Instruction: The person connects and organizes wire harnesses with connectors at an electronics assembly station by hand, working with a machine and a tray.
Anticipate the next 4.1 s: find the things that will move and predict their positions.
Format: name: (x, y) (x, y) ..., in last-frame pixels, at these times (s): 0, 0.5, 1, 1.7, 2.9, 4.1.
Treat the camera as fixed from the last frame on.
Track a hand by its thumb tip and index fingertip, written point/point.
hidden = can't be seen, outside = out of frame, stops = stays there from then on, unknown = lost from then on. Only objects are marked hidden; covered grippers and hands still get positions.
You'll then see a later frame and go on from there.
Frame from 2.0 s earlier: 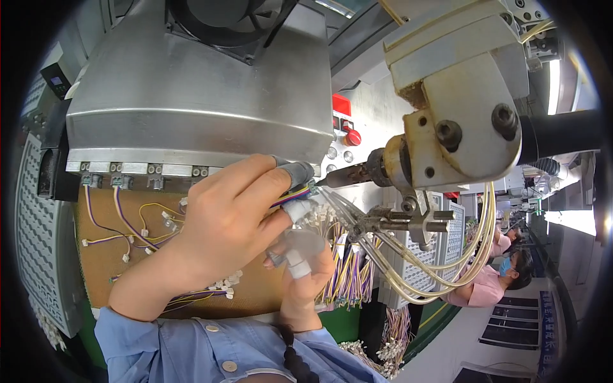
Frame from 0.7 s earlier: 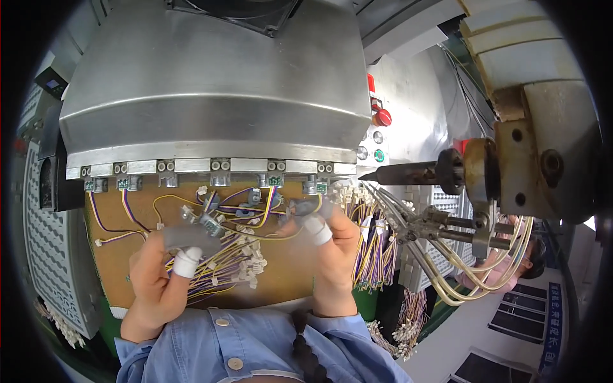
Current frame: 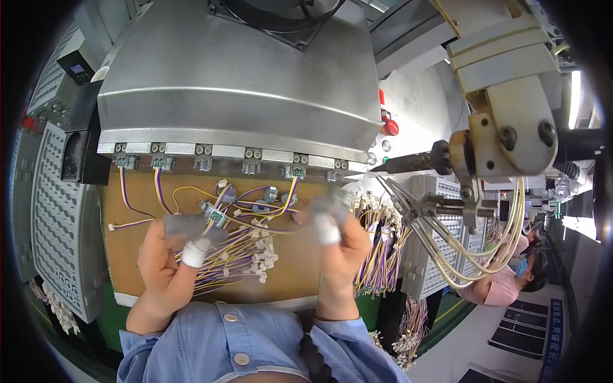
small motor with wire harness: (216, 217) (216, 227) (279, 243) (287, 261) hidden hidden
small motor with wire harness: (339, 201) (323, 238) (304, 253) hidden hidden hidden
small motor with wire harness: (297, 172) (294, 224) (292, 246) hidden hidden hidden
small motor with wire harness: (228, 194) (228, 194) (228, 194) hidden hidden (289, 235)
left hand: (200, 246)/(193, 224) (203, 257)/(193, 237) (260, 289)/(274, 274) (263, 208)/(279, 185) (286, 216)/(301, 188) (299, 267)/(307, 227)
right hand: (316, 222)/(313, 204) (280, 249)/(281, 237) (284, 274)/(293, 253) (282, 277)/(277, 268) (272, 288)/(277, 280) (321, 281)/(321, 236)

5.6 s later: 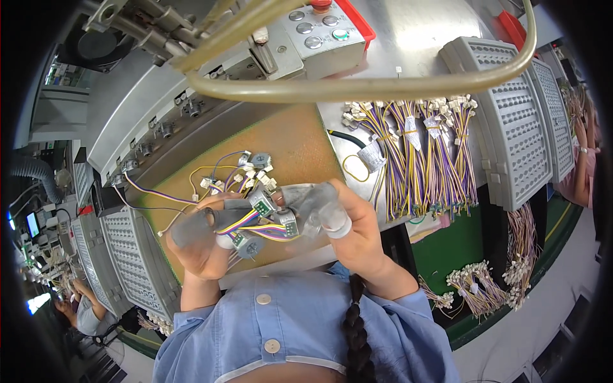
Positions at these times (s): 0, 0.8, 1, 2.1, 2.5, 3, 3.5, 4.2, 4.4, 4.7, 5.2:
small motor with wire harness: (262, 202) (276, 178) (273, 179) hidden hidden hidden hidden hidden hidden hidden hidden
small motor with wire harness: (261, 160) (261, 160) (261, 160) (261, 160) (256, 161) (273, 183) (286, 175) (257, 181) (250, 179) (247, 185) (253, 173)
left hand: (234, 235)/(200, 217) (251, 226)/(240, 216) (251, 223)/(238, 219) (242, 152)/(245, 142) (225, 155)/(228, 138) (228, 162)/(235, 142) (231, 177)/(220, 147) (236, 193)/(211, 173) (235, 198)/(212, 178) (230, 197)/(208, 181) (234, 188)/(217, 168)
right hand: (324, 212)/(300, 203) (337, 171)/(310, 173) (339, 173)/(313, 166) (313, 154)/(310, 130) (288, 170)/(264, 160) (298, 199)/(277, 182) (295, 196)/(284, 161) (270, 182)/(263, 158) (263, 181)/(260, 162) (258, 183)/(256, 160) (266, 173)/(261, 151)

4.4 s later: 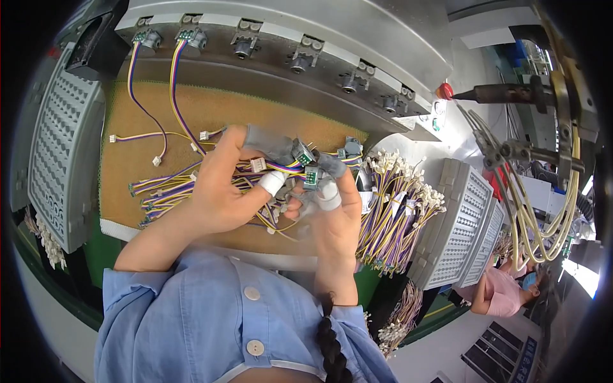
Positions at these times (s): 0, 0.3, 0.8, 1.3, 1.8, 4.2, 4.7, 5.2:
small motor with wire harness: (312, 176) (309, 181) (320, 174) (322, 145) hidden hidden hidden hidden
left hand: (273, 179)/(268, 142) (271, 176)/(266, 144) (282, 170)/(284, 138) (163, 171)/(163, 152) (152, 207)/(149, 192) (155, 216)/(158, 200) (115, 214)/(112, 198) (95, 199)/(86, 186)
right hand: (323, 188)/(316, 160) (320, 187)/(315, 157) (329, 181)/(326, 153) (341, 157)/(348, 137) (245, 121)/(239, 99) (331, 169)/(330, 126) (191, 152)/(185, 134) (180, 167)/(172, 153)

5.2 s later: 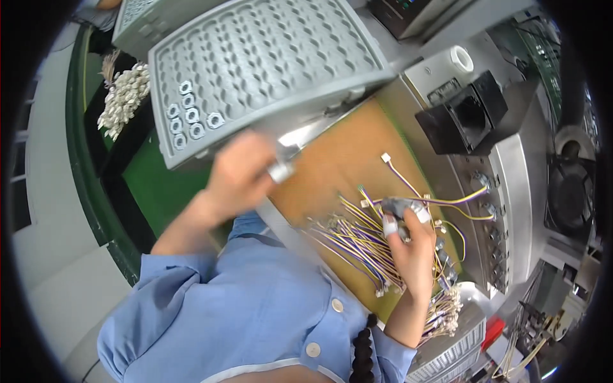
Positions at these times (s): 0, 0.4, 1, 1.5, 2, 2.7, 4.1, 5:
small round metal motor: (186, 87) (162, 83) (263, 109) (377, 162) (425, 246) (431, 255) (467, 234) (493, 225)
yellow and purple wire harness: hidden hidden (375, 209) (416, 218) (420, 268) (421, 271) (441, 231) (469, 234)
left hand: (272, 167)/(278, 151) (157, 91)/(159, 76) (238, 123)/(247, 84) (353, 168)/(375, 147) (395, 246)/(412, 228) (398, 249)/(421, 235) (313, 164)/(330, 160) (327, 190)/(341, 175)
right hand: (388, 225)/(390, 211) (387, 223)/(391, 210) (378, 221)/(383, 216) (400, 221)/(405, 215) (410, 261)/(414, 256) (417, 268)/(420, 269) (467, 241)/(447, 223) (401, 248)/(406, 231)

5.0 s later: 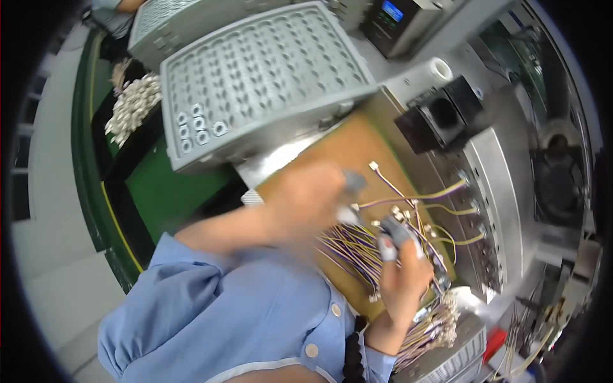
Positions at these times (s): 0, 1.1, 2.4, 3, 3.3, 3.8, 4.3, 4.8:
small round metal motor: (351, 196) (402, 243) (468, 246) (481, 239) stops
small round metal motor: hidden hidden hidden hidden hidden hidden (202, 110) (404, 256)
yellow and purple wire harness: hidden (400, 265) (449, 259) (457, 253) stops
yellow and purple wire harness: hidden hidden hidden hidden hidden hidden (402, 255) (386, 275)
left hand: (317, 190)/(329, 175) (375, 242)/(395, 230) (358, 229)/(378, 227) (346, 218)/(361, 216) (366, 220)/(375, 213) (331, 205)/(344, 192) (197, 122)/(197, 97) (368, 255)/(389, 240)
right hand: (387, 243)/(390, 226) (393, 259)/(398, 260) (471, 251)/(452, 234) (478, 288)/(481, 283) (484, 291)/(495, 288) (374, 250)/(382, 243) (395, 245)/(395, 242) (381, 273)/(387, 271)

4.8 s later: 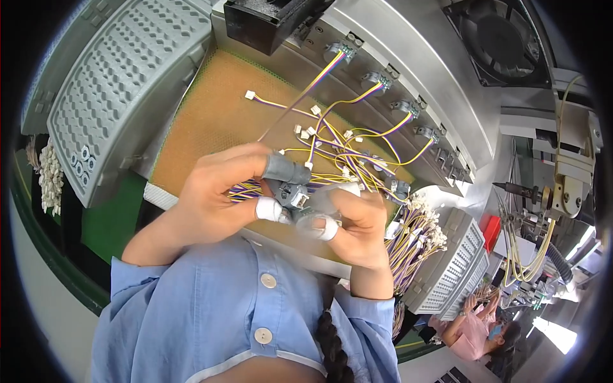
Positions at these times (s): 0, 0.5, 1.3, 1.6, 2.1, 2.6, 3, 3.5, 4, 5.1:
small round metal motor: (293, 195) (315, 218) (433, 173) (433, 153) hidden hidden hidden (449, 156) stops
small round metal motor: hidden hidden hidden hidden hidden (73, 161) (261, 165) (318, 201) (337, 220) (446, 170)
yellow and purple wire harness: (310, 220) (323, 231) (399, 190) (405, 160) hidden hidden hidden hidden hidden (405, 169)
yellow and purple wire harness: hidden hidden hidden hidden (270, 185) (332, 190) (316, 203) (335, 220) (350, 234) (421, 190)
left hand: (273, 206)/(290, 177) (279, 207)/(299, 197) (290, 183)/(284, 142) (175, 116)/(154, 82) (60, 148)/(61, 133) (65, 168)/(58, 152) (254, 185)/(266, 146) (291, 198)/(314, 178) (301, 205)/(330, 197) (225, 156)/(221, 113)
right hand: (301, 221)/(312, 214) (317, 226)/(319, 231) (438, 181)/(424, 168) (447, 175)/(432, 160) (246, 210)/(228, 184) (338, 183)/(331, 172) (307, 191)/(312, 187) (325, 215)/(329, 211) (345, 223)/(342, 222) (456, 187)/(442, 170)

